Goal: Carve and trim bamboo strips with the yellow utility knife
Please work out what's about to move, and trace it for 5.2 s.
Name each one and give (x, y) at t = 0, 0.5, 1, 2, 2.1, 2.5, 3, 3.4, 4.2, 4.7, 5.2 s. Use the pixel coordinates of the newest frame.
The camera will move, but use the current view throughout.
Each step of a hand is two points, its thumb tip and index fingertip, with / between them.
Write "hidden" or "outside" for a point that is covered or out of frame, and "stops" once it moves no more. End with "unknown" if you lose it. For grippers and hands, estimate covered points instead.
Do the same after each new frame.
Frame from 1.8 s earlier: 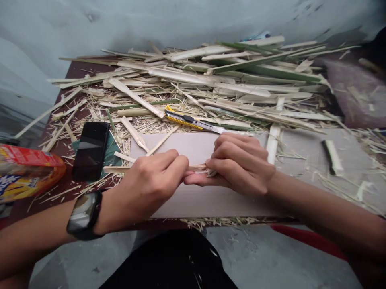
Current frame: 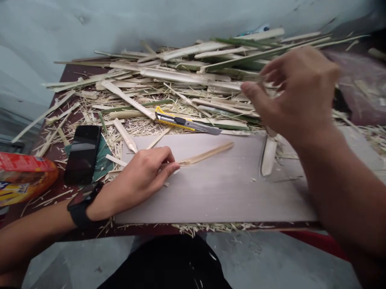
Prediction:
yellow utility knife: (180, 122) (180, 122) (175, 116) (192, 130) (190, 131) (177, 128) (180, 128) (184, 129) (184, 129) (187, 126) (196, 120)
long thin bamboo strip: (181, 164) (177, 166) (181, 173) (192, 185) (193, 184) (193, 182) (187, 182) (186, 182) (193, 194) (191, 184) (188, 174)
wide tan bamboo offcut: (265, 122) (246, 116) stops
left hand: (177, 165)/(172, 168) (172, 168)/(167, 171) (177, 174)/(174, 178) (180, 196)/(185, 195) (184, 200)/(184, 195) (174, 186)/(185, 192) (178, 195)/(184, 194) (176, 199)/(178, 202) (176, 195)/(180, 199) (182, 204)/(188, 202) (178, 189)/(180, 186)
right hand: (240, 83)/(259, 80) (194, 143)/(199, 144) (174, 122)/(178, 114) (184, 109)/(187, 131) (182, 110)/(184, 133) (164, 111)/(175, 130) (168, 107)/(178, 128) (170, 104)/(179, 128) (173, 109)/(178, 129) (177, 101)/(179, 127) (191, 92)/(191, 121)

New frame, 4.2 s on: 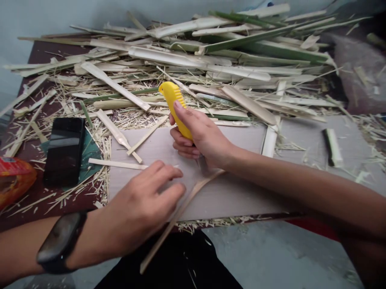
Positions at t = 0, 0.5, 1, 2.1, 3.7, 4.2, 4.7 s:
yellow utility knife: (183, 120) (187, 116) (202, 108) (206, 103) (174, 110) (174, 107) (181, 103)
long thin bamboo strip: (193, 193) (190, 182) (187, 170) (190, 166) (186, 167) stops
left hand: (175, 195)/(178, 199) (181, 205)/(188, 201) (176, 188)/(178, 184) (173, 182)/(185, 172) (178, 178)/(185, 174) stops
right hand: (169, 95)/(175, 121) (175, 84)/(176, 118) (194, 69)/(192, 111) (196, 74)/(190, 113) (166, 87)/(169, 114) (166, 88)/(169, 114) (174, 83)/(176, 109)

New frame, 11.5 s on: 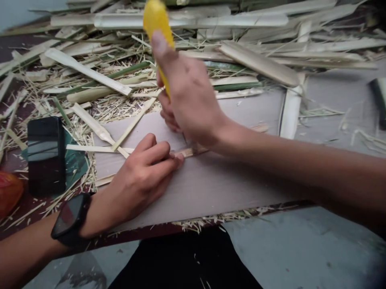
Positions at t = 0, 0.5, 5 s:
yellow utility knife: (165, 60) (152, 63) hidden
right hand: (142, 4)/(157, 81) (124, 34)/(151, 91) unknown

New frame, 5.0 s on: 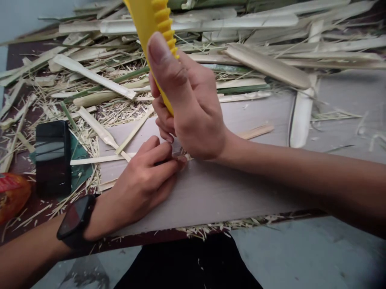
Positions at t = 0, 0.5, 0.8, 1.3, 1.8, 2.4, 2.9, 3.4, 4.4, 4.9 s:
yellow utility knife: hidden hidden hidden (155, 93) (162, 86) stops
long thin bamboo strip: (187, 157) (186, 157) (181, 162) (183, 161) (176, 157) (177, 162) (167, 164) (171, 170) (185, 211) (185, 238)
left hand: (181, 165)/(183, 169) (180, 166)/(183, 170) (179, 168)/(184, 173) (175, 166)/(180, 160) (170, 165)/(166, 164) (161, 161)/(161, 165) (152, 165)/(150, 157) (161, 175)/(151, 178) (188, 212)/(162, 215) (185, 239)/(157, 245)

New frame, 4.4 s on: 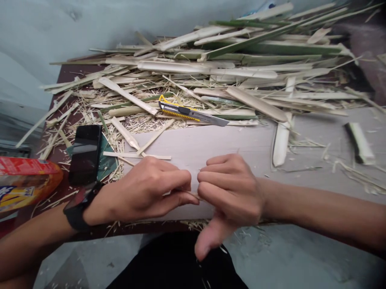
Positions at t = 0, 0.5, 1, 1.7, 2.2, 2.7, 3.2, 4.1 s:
yellow utility knife: (185, 112) (185, 112) (185, 112) (185, 112) (185, 112) (185, 112) (185, 112) (178, 84)
long thin bamboo strip: (194, 195) (194, 210) (197, 203) (185, 147) (184, 149) (186, 152) (184, 152) (193, 170)
left hand: (197, 194)/(177, 197) (194, 211)/(173, 215) (197, 205)/(176, 206) (171, 154)/(175, 150) (180, 158)/(176, 152) (178, 159)/(179, 152) (179, 159)/(172, 157) (183, 177)/(187, 179)

